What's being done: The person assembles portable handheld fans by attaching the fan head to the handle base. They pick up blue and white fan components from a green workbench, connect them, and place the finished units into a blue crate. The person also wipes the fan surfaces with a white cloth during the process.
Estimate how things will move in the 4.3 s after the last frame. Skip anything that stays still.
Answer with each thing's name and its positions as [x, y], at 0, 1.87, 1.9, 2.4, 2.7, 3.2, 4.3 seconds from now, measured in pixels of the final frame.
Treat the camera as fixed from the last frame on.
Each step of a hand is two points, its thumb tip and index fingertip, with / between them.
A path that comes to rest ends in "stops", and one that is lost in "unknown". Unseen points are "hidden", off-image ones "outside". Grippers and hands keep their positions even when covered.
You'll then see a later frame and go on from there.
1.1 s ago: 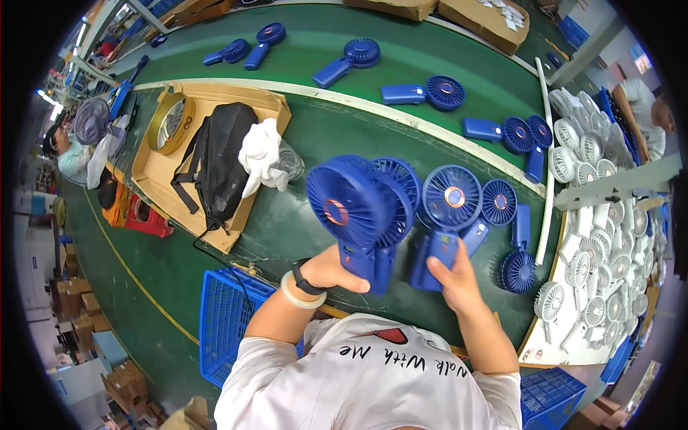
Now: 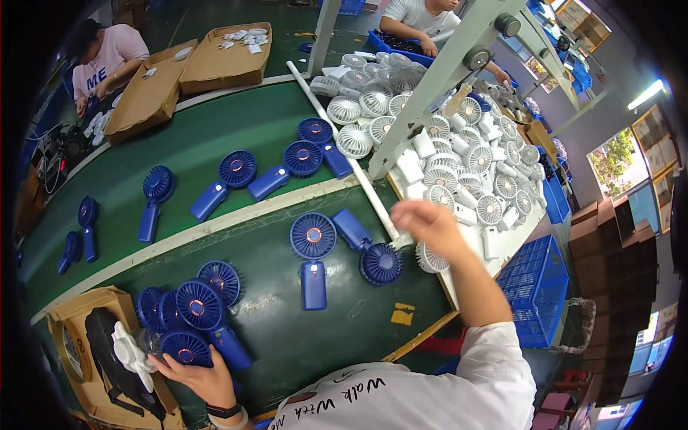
bunch of blue handheld fans: [188, 328] [232, 335] [230, 334] [237, 323] [222, 341] [208, 345] [201, 351]
blue handheld fan: hidden [413, 259] [386, 274] [301, 303] [293, 303] [264, 294] [256, 286]
left hand: [202, 348]/[160, 352] [247, 379]/[216, 355] [249, 377]/[216, 351] [254, 351]/[251, 324] [238, 385]/[238, 336] [246, 415]/[242, 342] [254, 417]/[244, 380]
right hand: [402, 220]/[393, 209] [411, 294]/[398, 265] [378, 319]/[362, 291] [294, 344]/[289, 326] [298, 332]/[287, 326] [269, 319]/[258, 324] [277, 318]/[273, 315]

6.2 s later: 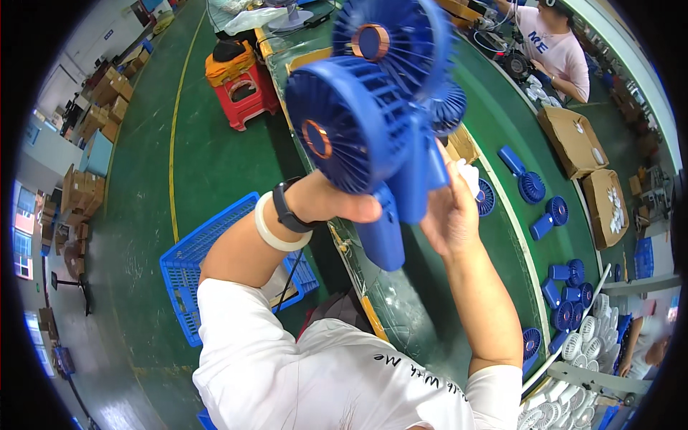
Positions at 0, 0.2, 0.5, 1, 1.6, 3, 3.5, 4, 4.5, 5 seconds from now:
bunch of blue handheld fans: [376, 124] [299, 107] [264, 123] [189, 165] [249, 264] [308, 270] [310, 271] [305, 263] [309, 266] [304, 259]
blue handheld fan: [443, 113] [356, 81] [310, 98] [209, 152] hidden hidden hidden hidden hidden hidden
left hand: [374, 210]/[406, 147] [301, 169]/[328, 114] [264, 163]/[288, 121] [194, 168]/[208, 162] [249, 250]/[261, 257] [322, 264]/[326, 272] [332, 275]/[318, 276] [324, 270]/[313, 270] [319, 261]/[311, 263] [315, 244]/[314, 241]
right hand: [453, 163]/[427, 137] [435, 170]/[420, 147] [445, 183]/[439, 141] [429, 257]/[428, 230] [412, 307]/[408, 297] [411, 305]/[410, 301] [412, 307]/[411, 303] [411, 306]/[413, 305] [413, 306]/[416, 306] [415, 308]/[418, 309]

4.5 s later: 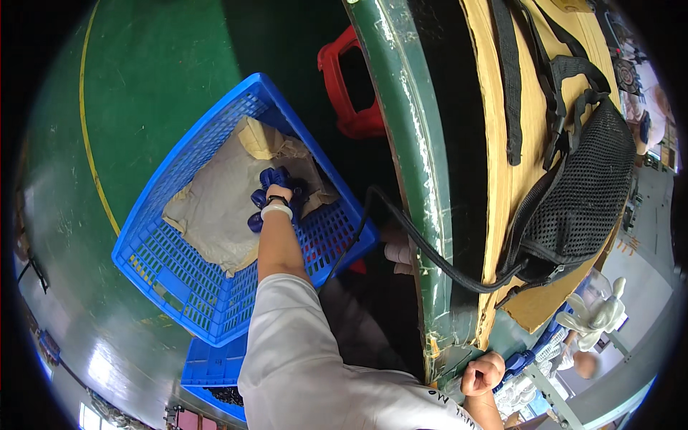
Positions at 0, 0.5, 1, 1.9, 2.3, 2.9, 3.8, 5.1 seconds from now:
blue fan with black display: hidden hidden hidden [594, 272] [594, 272] [584, 262] [568, 305] [543, 327]
blue handheld fan: hidden hidden hidden hidden [567, 356] [551, 329] [517, 361] [517, 361]
left hand: [289, 188]/[276, 188] [284, 160]/[280, 155] [299, 164]/[291, 156] [99, 84]/[75, 71] [507, 386]/[519, 389] [574, 255]/[584, 242] [552, 312]/[564, 293] [448, 402]/[446, 391]
right hand: [469, 365]/[472, 365] [469, 365]/[473, 367] [469, 366]/[472, 367] [454, 356]/[458, 354] [537, 354]/[539, 348] [537, 325]/[547, 313] [556, 330]/[556, 324] [536, 369]/[553, 361]

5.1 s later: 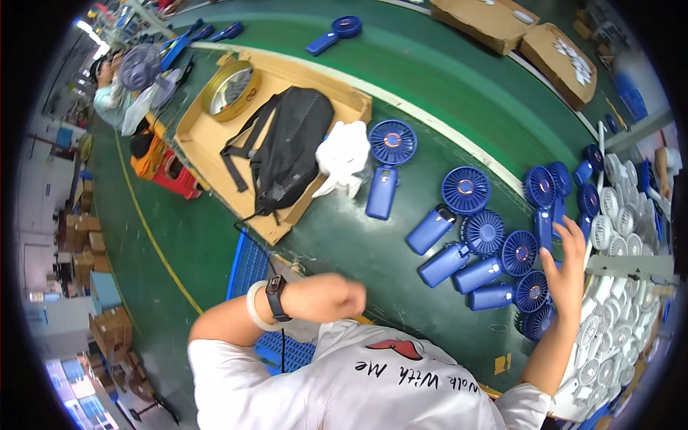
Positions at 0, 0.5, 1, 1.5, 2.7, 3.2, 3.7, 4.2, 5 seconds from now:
blue handheld fan: [558, 191] [558, 191] [558, 191] [558, 191] [558, 191] [558, 191] [558, 191] [558, 191] [567, 210]
shallow cardboard tray with black bag and tin: [272, 140] [272, 140] [272, 140] [272, 140] [269, 140] [258, 129] [240, 124] [248, 118] [248, 118]
bottle draped with white cloth gloves: [343, 157] [343, 157] [343, 157] [343, 157] [343, 157] [343, 157] [343, 157] [343, 156] [339, 123]
black cable: [283, 346] [261, 284] [213, 218] [175, 148] [221, 245] stops
left hand: [356, 318]/[357, 311] [303, 333]/[290, 337] [227, 226]/[200, 222] [169, 139]/[155, 144] [292, 207]/[279, 195] [276, 200]/[266, 203] [264, 175]/[254, 182] [337, 189]/[299, 155] [417, 249]/[423, 228]
right hand: [549, 253]/[558, 225] [544, 306]/[556, 287] [454, 318]/[454, 314] [448, 312]/[446, 309] [446, 303]/[443, 301] [446, 304]/[440, 301] [441, 308]/[437, 304] [439, 318]/[435, 311] [545, 221]/[554, 219]

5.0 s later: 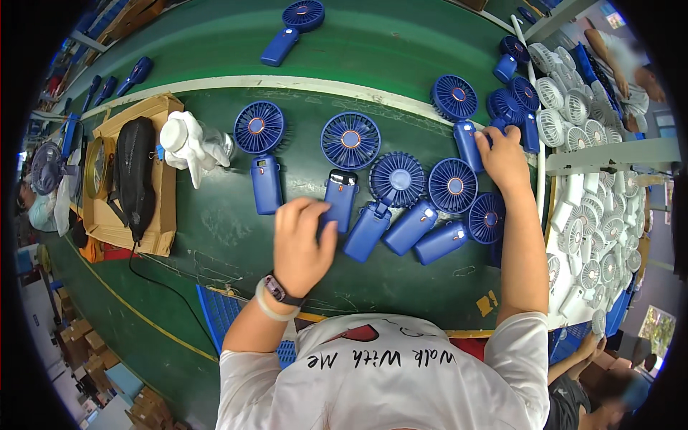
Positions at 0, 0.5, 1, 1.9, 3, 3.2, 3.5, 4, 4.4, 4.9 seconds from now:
blue fan with black display: [345, 170] [346, 173] [372, 204] [352, 189] [347, 171] [347, 172] [335, 173] [328, 175] stops
blue handheld fan: [384, 203] [384, 203] [384, 203] [385, 200] [367, 241] stops
blue handheld fan: [461, 119] [461, 119] [461, 119] [461, 119] [463, 122] [467, 122] [445, 137] [418, 155] stops
blue handheld fan: [501, 116] [516, 148] [520, 160] stops
left hand: [329, 227]/[323, 204] [331, 207]/[344, 189] [386, 265]/[369, 207] [359, 246]/[356, 196] [355, 206]/[350, 173] [348, 203]/[346, 170] [343, 202]/[338, 167] [337, 204]/[333, 167] [336, 208]/[333, 170] [338, 212]/[330, 169]
right hand: [478, 136]/[489, 130] [525, 186]/[534, 158] [397, 225]/[372, 207] [396, 230]/[397, 202] [475, 147]/[486, 127] [462, 155]/[482, 124] [458, 177]/[434, 146] [440, 181]/[397, 157] [448, 176]/[396, 156] [449, 170]/[394, 156]

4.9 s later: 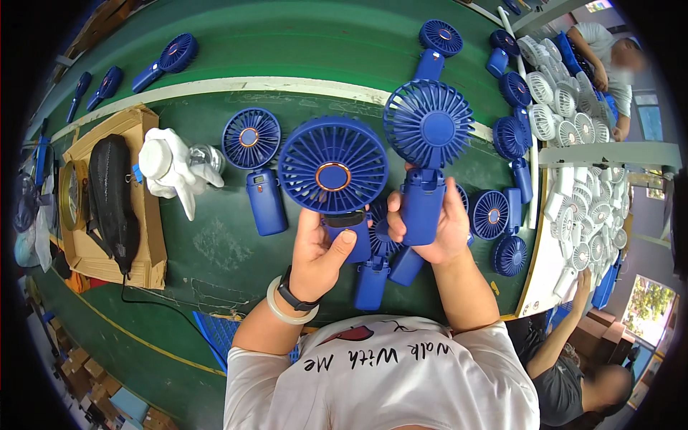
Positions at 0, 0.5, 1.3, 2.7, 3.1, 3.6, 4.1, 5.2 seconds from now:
blue fan with black display: [339, 197] [320, 197] [305, 201] [302, 202] [302, 203] [305, 202] [300, 210] [341, 223]
blue handheld fan: [426, 163] [426, 177] [406, 180] [346, 189] [346, 190] [348, 189] [344, 191] [389, 220]
blue handheld fan: [435, 52] [435, 52] [435, 52] [446, 166] [425, 167] [420, 170] [417, 172] [433, 246]
left hand: [354, 232]/[336, 183] [368, 254]/[357, 218] [364, 253]/[351, 191] [313, 271]/[349, 198] [316, 269]/[349, 200] [323, 267]/[351, 194] [334, 269]/[362, 194] [373, 343]/[306, 286]
right hand: [458, 177]/[402, 165] [413, 212]/[413, 179] [396, 214]/[398, 172] [451, 195]/[423, 165] [414, 200]/[410, 167] [408, 206]/[408, 167] [404, 203]/[401, 177] [465, 256]/[347, 220]

